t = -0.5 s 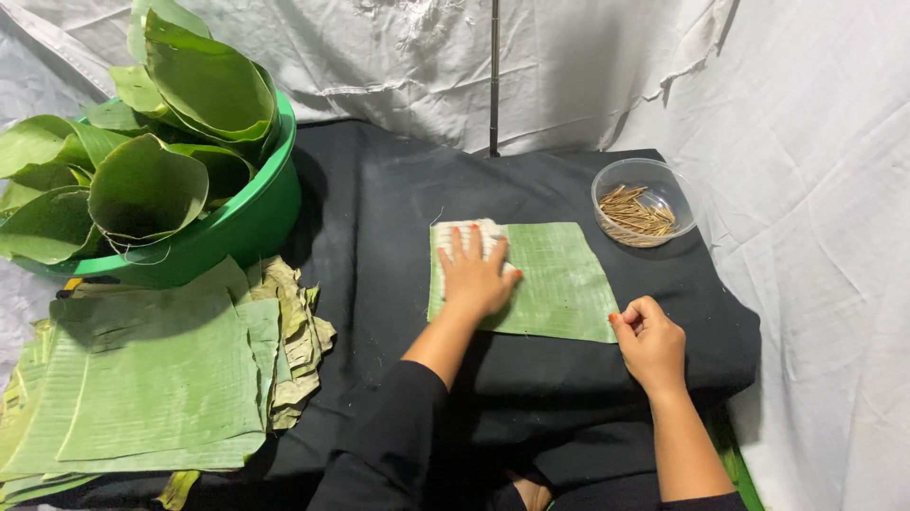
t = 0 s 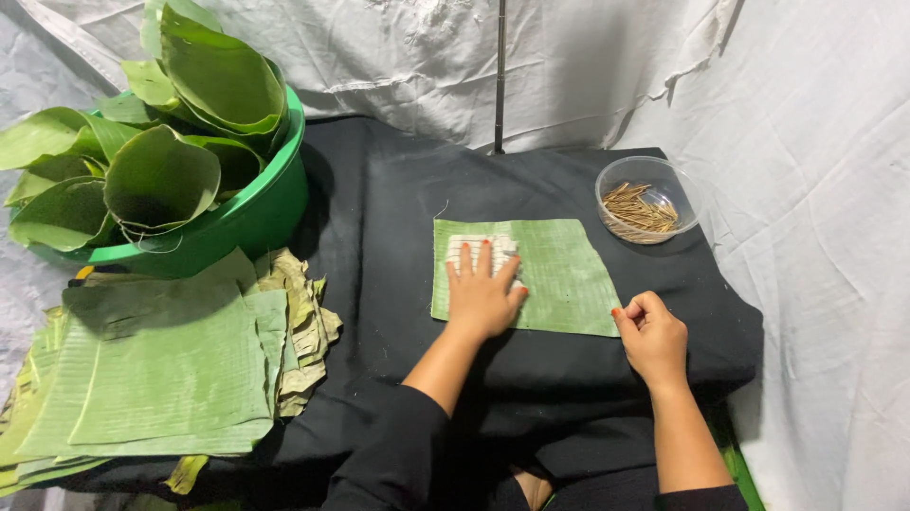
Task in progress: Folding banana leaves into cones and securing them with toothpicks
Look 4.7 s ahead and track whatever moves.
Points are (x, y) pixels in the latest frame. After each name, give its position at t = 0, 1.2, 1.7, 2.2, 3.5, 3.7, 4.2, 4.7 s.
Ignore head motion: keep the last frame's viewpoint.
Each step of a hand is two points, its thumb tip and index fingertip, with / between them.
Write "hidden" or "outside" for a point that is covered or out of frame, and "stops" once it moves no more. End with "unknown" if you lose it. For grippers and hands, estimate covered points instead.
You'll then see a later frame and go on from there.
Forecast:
white checked cloth: (482, 264) (474, 289) (455, 292) (512, 282) (458, 248) (494, 257) (457, 270) (394, 265)
left hand: (525, 289)/(516, 261) (521, 303)/(508, 274) (500, 304)/(488, 277) (559, 300)/(548, 271) (500, 258)/(488, 236) (545, 281)/(532, 257) (499, 289)/(498, 266) (425, 278)/(428, 263)

